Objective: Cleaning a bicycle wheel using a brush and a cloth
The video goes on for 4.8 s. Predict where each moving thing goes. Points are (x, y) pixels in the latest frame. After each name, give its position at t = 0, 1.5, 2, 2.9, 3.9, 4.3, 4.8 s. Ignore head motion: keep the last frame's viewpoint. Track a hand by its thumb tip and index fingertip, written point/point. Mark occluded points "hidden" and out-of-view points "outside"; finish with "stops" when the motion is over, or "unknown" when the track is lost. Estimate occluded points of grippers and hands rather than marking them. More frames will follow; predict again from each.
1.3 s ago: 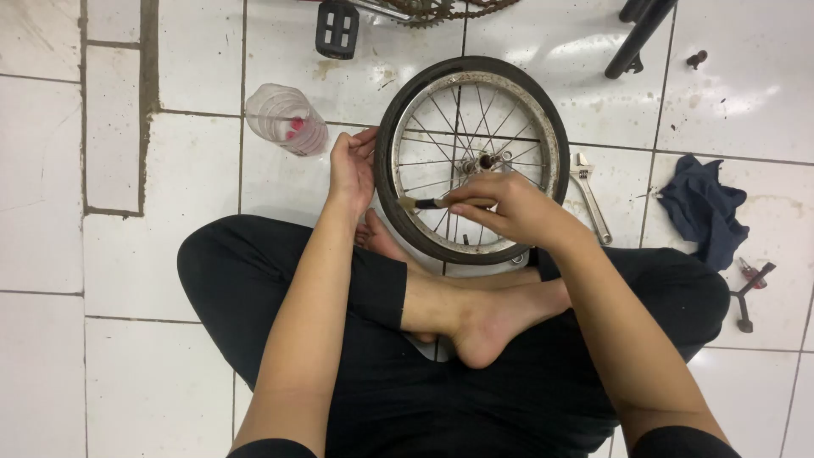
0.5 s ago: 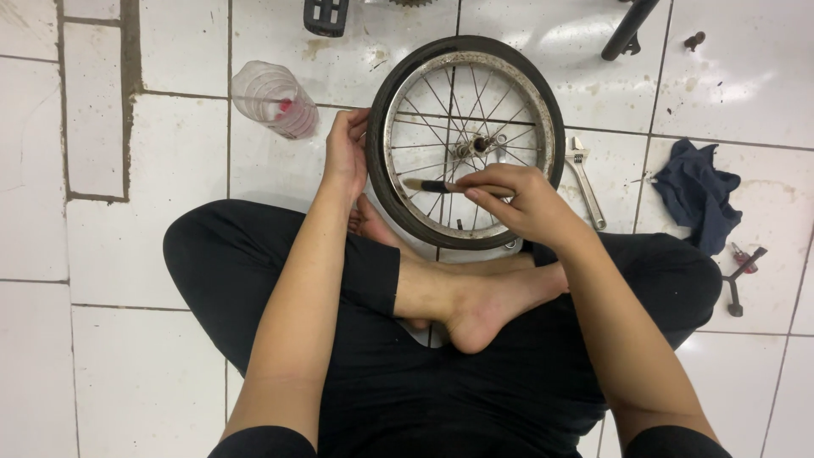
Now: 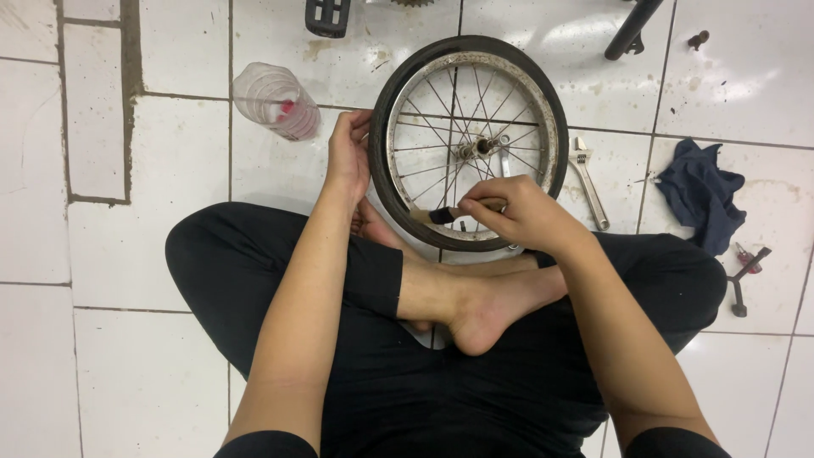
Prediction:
small bicycle wheel with black tire: (468, 144) (473, 137) (470, 129) stops
paintbrush with wooden handle: (457, 211) (469, 197) (471, 215) (512, 211) (591, 162) (578, 185) (550, 215)
left hand: (357, 112)/(373, 110) (391, 147)/(368, 118) (379, 130)/(363, 118) (387, 152)/(365, 111) (373, 149)/(359, 111) stops
right hand: (462, 209)/(458, 209) (473, 199)/(470, 196) (474, 218)/(470, 215) (513, 219)/(510, 212) (588, 172)/(590, 164) (577, 192)/(577, 186) (551, 219)/(550, 215)

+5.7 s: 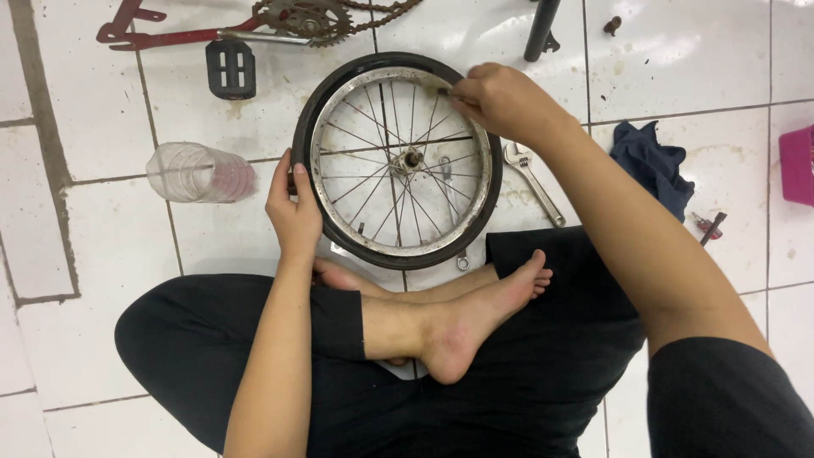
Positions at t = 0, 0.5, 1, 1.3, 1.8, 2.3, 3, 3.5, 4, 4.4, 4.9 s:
paintbrush with wooden handle: (460, 95) (495, 109) (504, 210) (494, 237) (497, 239) (370, 143) (381, 187) (393, 257) (399, 257) (500, 238) (517, 201)
right hand: (451, 105)/(453, 101) (488, 119)/(490, 114) (501, 211)/(499, 208) (489, 242)/(486, 236) (490, 249)/(492, 241) (369, 149)/(362, 139) (394, 186)/(385, 181) (397, 258)/(393, 255) (401, 259)/(396, 255) (503, 240)/(500, 237) (519, 203)/(518, 200)

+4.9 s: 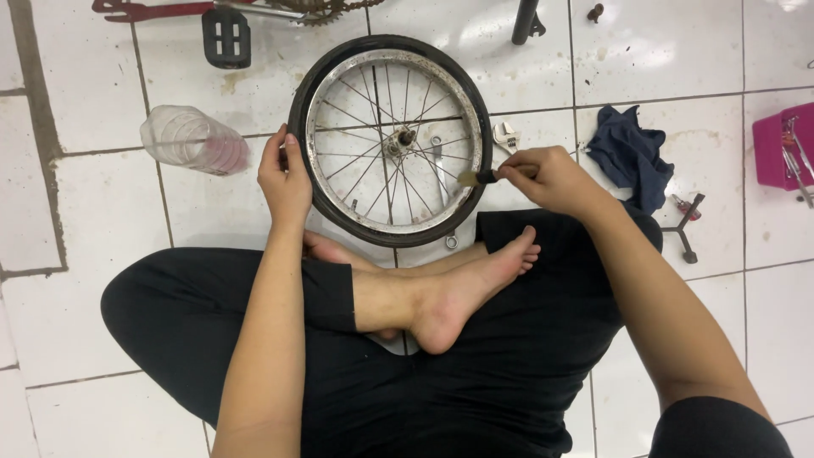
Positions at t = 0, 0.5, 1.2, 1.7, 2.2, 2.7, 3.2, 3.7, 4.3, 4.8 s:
paintbrush with wooden handle: (500, 174) (399, 74) (470, 90) (496, 167) (486, 189) (405, 227) (333, 170) (444, 232) (400, 234) (478, 113)
right hand: (501, 176)/(501, 174) (402, 86)/(395, 73) (473, 94)/(474, 89) (497, 172)/(498, 170) (482, 194)/(484, 189) (406, 236)/(402, 228) (332, 171)/(327, 165) (445, 237)/(442, 232) (403, 238)/(398, 233) (479, 120)/(476, 111)

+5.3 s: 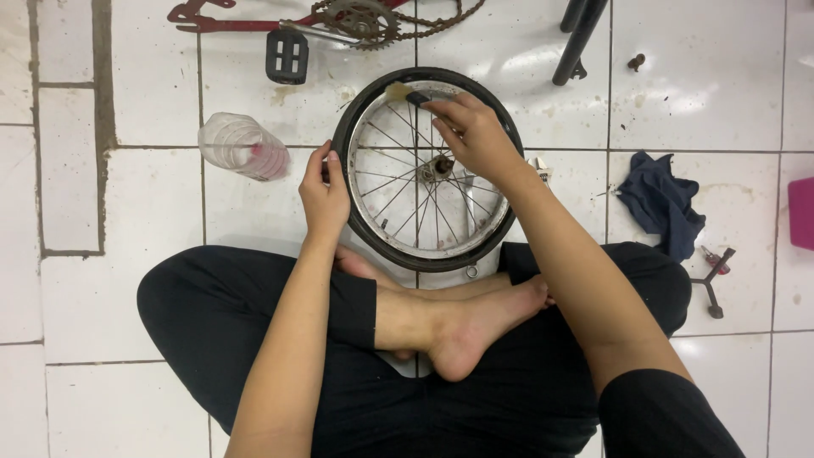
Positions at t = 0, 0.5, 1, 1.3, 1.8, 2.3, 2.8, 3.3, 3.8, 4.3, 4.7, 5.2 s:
paintbrush with wooden handle: (429, 104) (499, 117) (529, 203) (496, 121) (387, 183) (390, 151) (388, 199) (399, 224) (419, 238) (433, 243) (426, 248) (422, 249)
left hand: (329, 154)/(330, 142) (329, 154)/(330, 143) (330, 153)/(331, 142) (330, 153)/(330, 142) (332, 151)/(332, 140) (324, 150)/(332, 139) (313, 150)/(331, 139) (317, 149)/(333, 140) (323, 148)/(332, 139) stops
right hand: (432, 122)/(425, 108) (501, 122)/(501, 117) (529, 198)/(529, 197) (504, 122)/(500, 114) (389, 194)/(379, 181) (399, 158)/(388, 147) (389, 194)/(384, 194) (399, 218)/(393, 220) (422, 237)/(413, 234) (435, 244)/(428, 239) (426, 244)/(421, 246) (425, 245)/(418, 246)

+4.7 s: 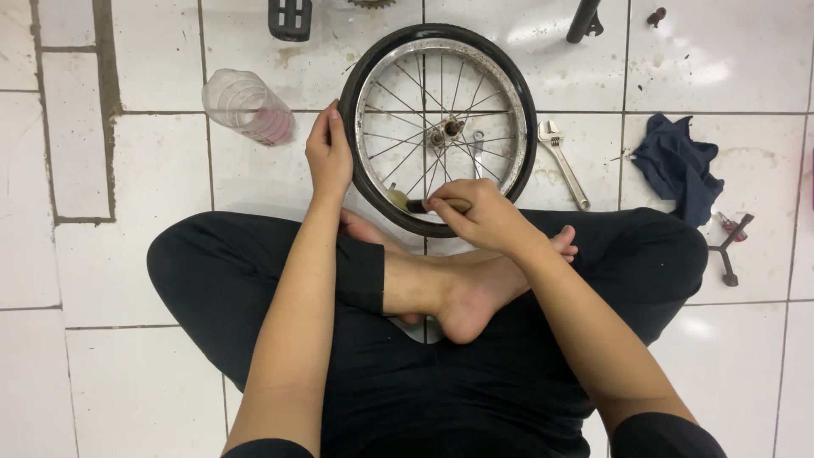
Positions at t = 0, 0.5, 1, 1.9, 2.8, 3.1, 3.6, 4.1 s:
paintbrush with wooden handle: (431, 205) (427, 206) (429, 205) (396, 144) (461, 55) (490, 50) (521, 77) (542, 133)
left hand: (331, 110)/(335, 99) (331, 109)/(335, 99) (332, 110)/(336, 100) (327, 108)/(335, 98) (337, 109)/(337, 100) (337, 110)/(336, 101) (339, 109)/(338, 101) (338, 114)/(316, 99)
right hand: (432, 200)/(427, 204) (431, 202)/(423, 204) (435, 203)/(429, 206) (404, 133)/(393, 144) (459, 55)/(456, 50) (491, 46)/(487, 45) (512, 78)/(518, 81) (536, 130)/(540, 139)

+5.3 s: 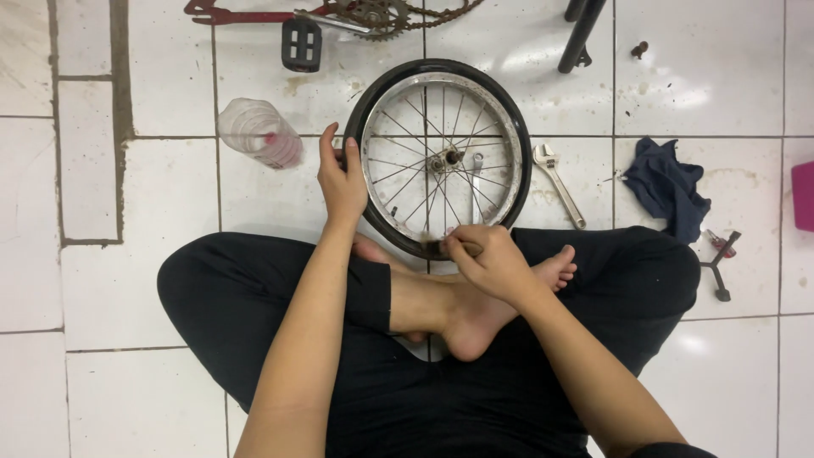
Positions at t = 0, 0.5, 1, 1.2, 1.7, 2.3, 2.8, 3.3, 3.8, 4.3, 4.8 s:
paintbrush with wooden handle: (448, 247) (401, 186) (404, 185) (401, 148) (395, 148) (408, 111) (399, 133) (411, 144) (415, 143) (409, 142) (430, 146)
left hand: (349, 141)/(336, 126) (333, 140)/(342, 126) (333, 140)/(342, 126) (333, 140)/(341, 125) (338, 139)/(341, 124) (342, 143)/(338, 130) (342, 146)/(335, 133) (356, 149)/(350, 130) (362, 148)/(351, 132) (360, 148)/(348, 137) (360, 154)/(340, 133)
right hand: (450, 242)/(446, 246) (403, 183)/(397, 185) (403, 181)/(397, 182) (403, 158)/(398, 148) (397, 148)/(391, 144) (410, 113)/(407, 109) (404, 127)/(399, 127) (420, 137)/(412, 143) (418, 137)/(411, 137) (413, 137)/(406, 137) (438, 148)/(429, 144)

